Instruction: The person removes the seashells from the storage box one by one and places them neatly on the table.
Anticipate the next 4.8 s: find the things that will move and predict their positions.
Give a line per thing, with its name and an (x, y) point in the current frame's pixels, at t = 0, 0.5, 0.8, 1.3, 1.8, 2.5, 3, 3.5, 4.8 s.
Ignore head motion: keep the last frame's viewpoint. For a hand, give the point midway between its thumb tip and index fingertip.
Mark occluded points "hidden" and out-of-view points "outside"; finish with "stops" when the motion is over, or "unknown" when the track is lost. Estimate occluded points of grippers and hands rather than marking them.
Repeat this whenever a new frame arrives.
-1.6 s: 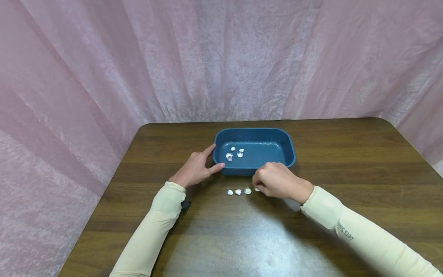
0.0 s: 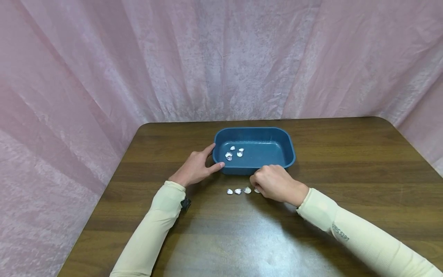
large white seashell: (228, 155) (228, 155) (228, 155) (228, 155) (228, 155) (228, 154) (228, 154) (229, 149) (245, 162)
right hand: (258, 186) (252, 178) (248, 166) (236, 155) (230, 150) (226, 153) (226, 153) (226, 147) (242, 161)

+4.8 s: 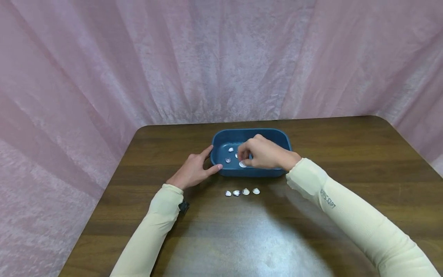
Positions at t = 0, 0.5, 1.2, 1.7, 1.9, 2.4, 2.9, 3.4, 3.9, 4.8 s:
large white seashell: (242, 164) (251, 179) (264, 190) stops
right hand: (239, 163) (248, 178) (267, 187) (269, 188) (268, 189) (268, 184) (254, 173) (236, 156) (234, 151) (235, 155)

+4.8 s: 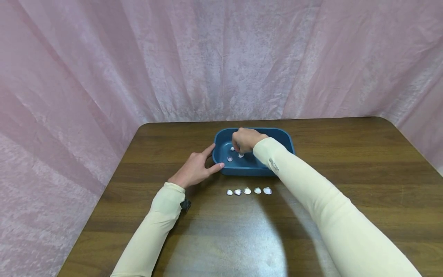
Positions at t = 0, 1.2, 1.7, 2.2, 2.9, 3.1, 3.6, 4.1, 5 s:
white seashell: (241, 155) (241, 151) (244, 148) (250, 150) (257, 159) (261, 162) (270, 171) (274, 180) (271, 200)
right hand: (237, 154) (237, 148) (239, 145) (246, 148) (254, 157) (258, 160) (268, 168) (272, 178) (270, 197)

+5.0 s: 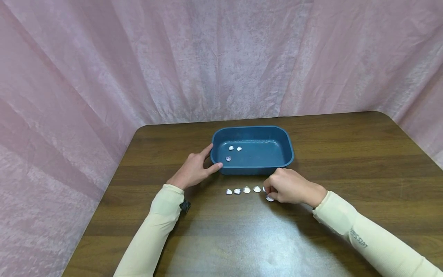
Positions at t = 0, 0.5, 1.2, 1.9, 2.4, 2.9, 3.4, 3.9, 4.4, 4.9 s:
right hand: (269, 196) (268, 196) (267, 189) (254, 168) (237, 155) (229, 153) (227, 155) (224, 158) (224, 158) (227, 151)

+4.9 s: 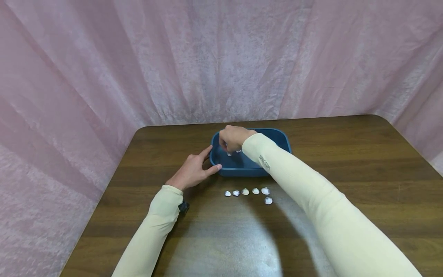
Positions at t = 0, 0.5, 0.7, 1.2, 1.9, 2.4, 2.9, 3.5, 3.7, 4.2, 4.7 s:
purple seashell: (229, 155) (234, 152) (236, 153) (243, 159) (252, 178) (256, 191) (257, 199) stops
right hand: (226, 153) (230, 150) (232, 152) (241, 157) (250, 177) (255, 188) (257, 196) (258, 199) (258, 197) (251, 185) (238, 161)

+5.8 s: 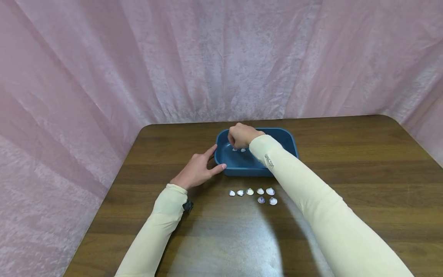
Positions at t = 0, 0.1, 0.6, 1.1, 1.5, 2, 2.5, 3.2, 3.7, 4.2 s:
small white seashell: (235, 149) (235, 149) (234, 150) (233, 146) (237, 151) (242, 175) (246, 195) (249, 203) stops
right hand: (232, 148) (232, 149) (233, 151) (232, 145) (236, 152) (243, 177) (245, 195) (249, 202) (250, 196) (244, 173)

